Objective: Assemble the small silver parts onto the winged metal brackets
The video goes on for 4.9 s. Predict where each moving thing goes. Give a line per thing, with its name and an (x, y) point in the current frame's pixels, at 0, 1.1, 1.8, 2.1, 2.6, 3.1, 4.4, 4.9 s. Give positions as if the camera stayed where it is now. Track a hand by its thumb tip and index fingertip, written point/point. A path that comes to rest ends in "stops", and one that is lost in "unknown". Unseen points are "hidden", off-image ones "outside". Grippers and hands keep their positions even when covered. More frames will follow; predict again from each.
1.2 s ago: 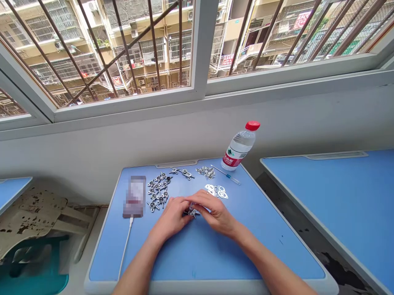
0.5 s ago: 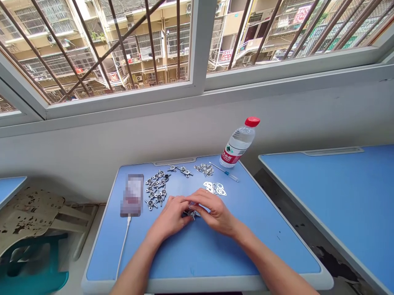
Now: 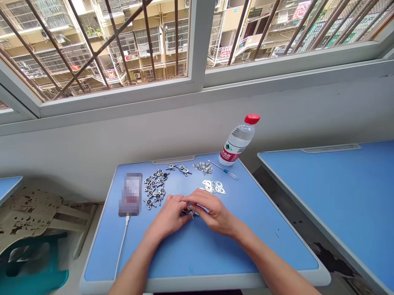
winged metal bracket: (190, 212) (192, 214) (192, 214) (192, 214) (184, 202) (180, 176) stops
winged metal bracket: hidden hidden hidden hidden hidden hidden (171, 225) (189, 219)
thin metal hex key: hidden hidden hidden hidden (203, 192) (209, 182) (207, 186) (232, 187)
left hand: (189, 215)/(190, 216) (192, 215)/(194, 217) (192, 215)/(193, 217) (192, 215)/(192, 216) (183, 204)/(185, 203) (178, 179)/(183, 175) (166, 232)/(176, 213) (188, 222)/(193, 218)
right hand: (192, 204)/(180, 202) (192, 204)/(183, 206) (191, 204)/(186, 209) (191, 202)/(188, 211) (214, 182)/(209, 178) (221, 173)/(217, 168) (217, 175)/(212, 172) (230, 166)/(225, 168)

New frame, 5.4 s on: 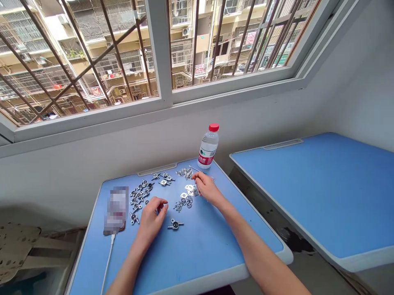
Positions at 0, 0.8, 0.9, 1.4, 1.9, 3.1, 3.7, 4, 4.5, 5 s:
left hand: (166, 205)/(168, 207) (164, 211)/(168, 210) (167, 219)/(173, 214) (171, 229)/(175, 227) (172, 228)/(176, 229) (171, 227)/(176, 226) (172, 226)/(176, 226) (171, 228)/(176, 228) (169, 227)/(173, 230) (169, 227)/(172, 230)
right hand: (196, 178)/(192, 180) (193, 178)/(190, 180) (195, 179)/(192, 182) (184, 225)/(183, 228) (177, 224)/(181, 229) (189, 203)/(186, 205) (183, 227)/(180, 233) (181, 224)/(178, 231) (181, 228)/(177, 232) (183, 226)/(181, 232)

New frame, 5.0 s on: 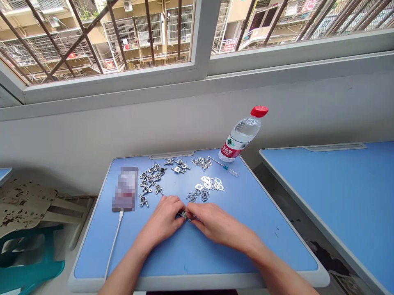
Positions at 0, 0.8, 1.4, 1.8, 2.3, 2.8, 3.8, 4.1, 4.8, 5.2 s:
flat silver cover plate with hole: hidden hidden hidden hidden hidden hidden (208, 182) (191, 192) (188, 211) (186, 214)
left hand: (180, 215)/(184, 219) (183, 219)/(187, 215) (183, 214)/(188, 216) (185, 215)/(186, 214) (184, 215)/(187, 216) (183, 215)/(187, 216) (182, 219)/(186, 217) (182, 206)/(184, 206) (186, 211)/(182, 219) (182, 208)/(185, 213)
right hand: (197, 218)/(194, 225) (196, 210)/(193, 212) (195, 206)/(194, 212) (204, 195)/(203, 202) (215, 191)/(209, 196) (217, 189)/(212, 194) (211, 179)/(209, 181) (194, 193)/(196, 195) (197, 209)/(195, 214) (201, 219)/(196, 226)

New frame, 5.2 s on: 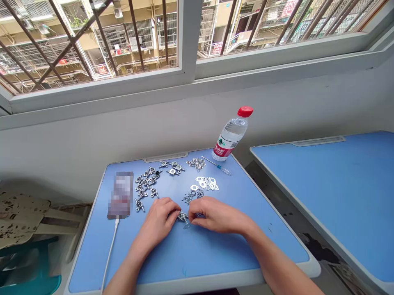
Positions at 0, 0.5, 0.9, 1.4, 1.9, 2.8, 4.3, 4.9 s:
left hand: (177, 210)/(181, 216) (174, 218)/(183, 215) (182, 219)/(181, 216) (181, 216)/(182, 218) (181, 216)/(183, 220) (178, 219)/(182, 221) stops
right hand: (197, 220)/(192, 227) (191, 212)/(190, 218) (194, 211)/(191, 213) (196, 214)/(196, 220) (196, 215)/(199, 221) (196, 216)/(199, 224) (200, 200)/(198, 205) (198, 197)/(197, 204)

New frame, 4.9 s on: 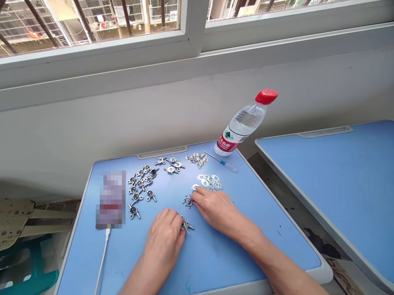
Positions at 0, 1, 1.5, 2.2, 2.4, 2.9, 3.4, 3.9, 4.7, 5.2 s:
right hand: (200, 199)/(198, 206) (206, 204)/(203, 213) (193, 220)/(193, 230) (195, 220)/(195, 232) (193, 220)/(194, 232) (194, 219)/(195, 230) (191, 213)/(186, 216) (194, 208)/(191, 218) (192, 220)/(190, 232) (192, 220)/(177, 215)

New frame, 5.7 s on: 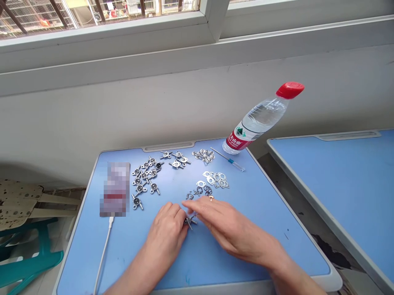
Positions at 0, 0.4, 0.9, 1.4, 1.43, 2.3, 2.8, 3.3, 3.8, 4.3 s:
winged metal bracket: (189, 221) (188, 220) (187, 221) (188, 220) (187, 220) (181, 218) stops
thin metal hex key: (193, 216) (191, 218) (191, 218) (191, 218) (191, 218) (209, 206) hidden hidden hidden hidden
left hand: (179, 223)/(186, 225) (179, 223)/(185, 226) (180, 222)/(184, 228) (180, 222)/(183, 228) (180, 223)/(183, 228) (176, 224)/(183, 214) (178, 218)/(181, 219) (177, 219)/(180, 222) stops
right hand: (199, 214)/(181, 208) (198, 215)/(182, 211) (194, 217)/(184, 215) (194, 216)/(191, 224) (194, 215)/(192, 223) (207, 195)/(200, 197) (202, 206)/(203, 212) (200, 205)/(201, 213) (206, 205)/(199, 214) (188, 213)/(186, 220)

